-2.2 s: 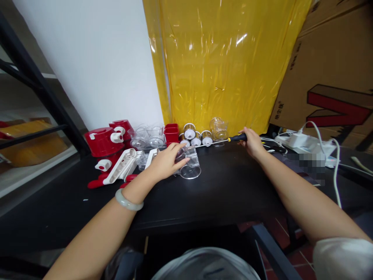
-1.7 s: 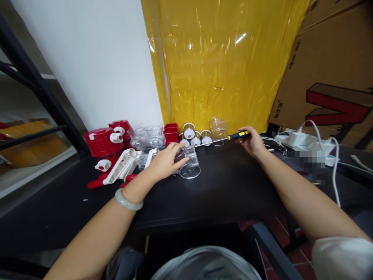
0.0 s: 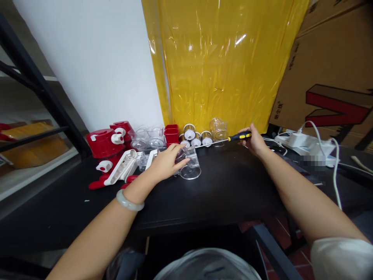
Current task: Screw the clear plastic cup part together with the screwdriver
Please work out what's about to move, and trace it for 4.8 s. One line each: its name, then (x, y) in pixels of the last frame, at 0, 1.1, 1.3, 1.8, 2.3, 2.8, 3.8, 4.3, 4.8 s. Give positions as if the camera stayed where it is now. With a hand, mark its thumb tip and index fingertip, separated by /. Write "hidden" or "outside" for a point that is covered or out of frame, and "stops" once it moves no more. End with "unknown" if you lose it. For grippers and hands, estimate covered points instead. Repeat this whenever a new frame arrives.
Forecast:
right hand: (246, 122)/(241, 132) (242, 126)/(242, 130) (244, 123)/(242, 133) (246, 122)/(241, 133) (243, 123)/(241, 133) (243, 126)/(241, 133) (238, 128)/(241, 131) (243, 123)/(242, 132) (244, 131)/(242, 133)

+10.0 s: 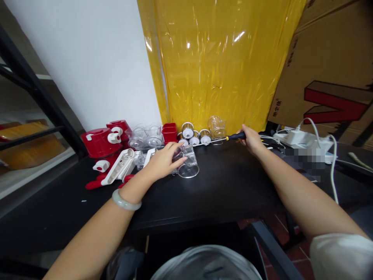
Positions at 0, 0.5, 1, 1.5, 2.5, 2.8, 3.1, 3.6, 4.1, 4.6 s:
right hand: (241, 123)/(240, 133) (240, 128)/(240, 130) (240, 129)/(240, 131) (238, 128)/(239, 131) (240, 124)/(240, 132) (238, 126)/(240, 129) (237, 126)/(240, 132) (239, 124)/(239, 133) (241, 126)/(241, 130) (237, 130)/(240, 130)

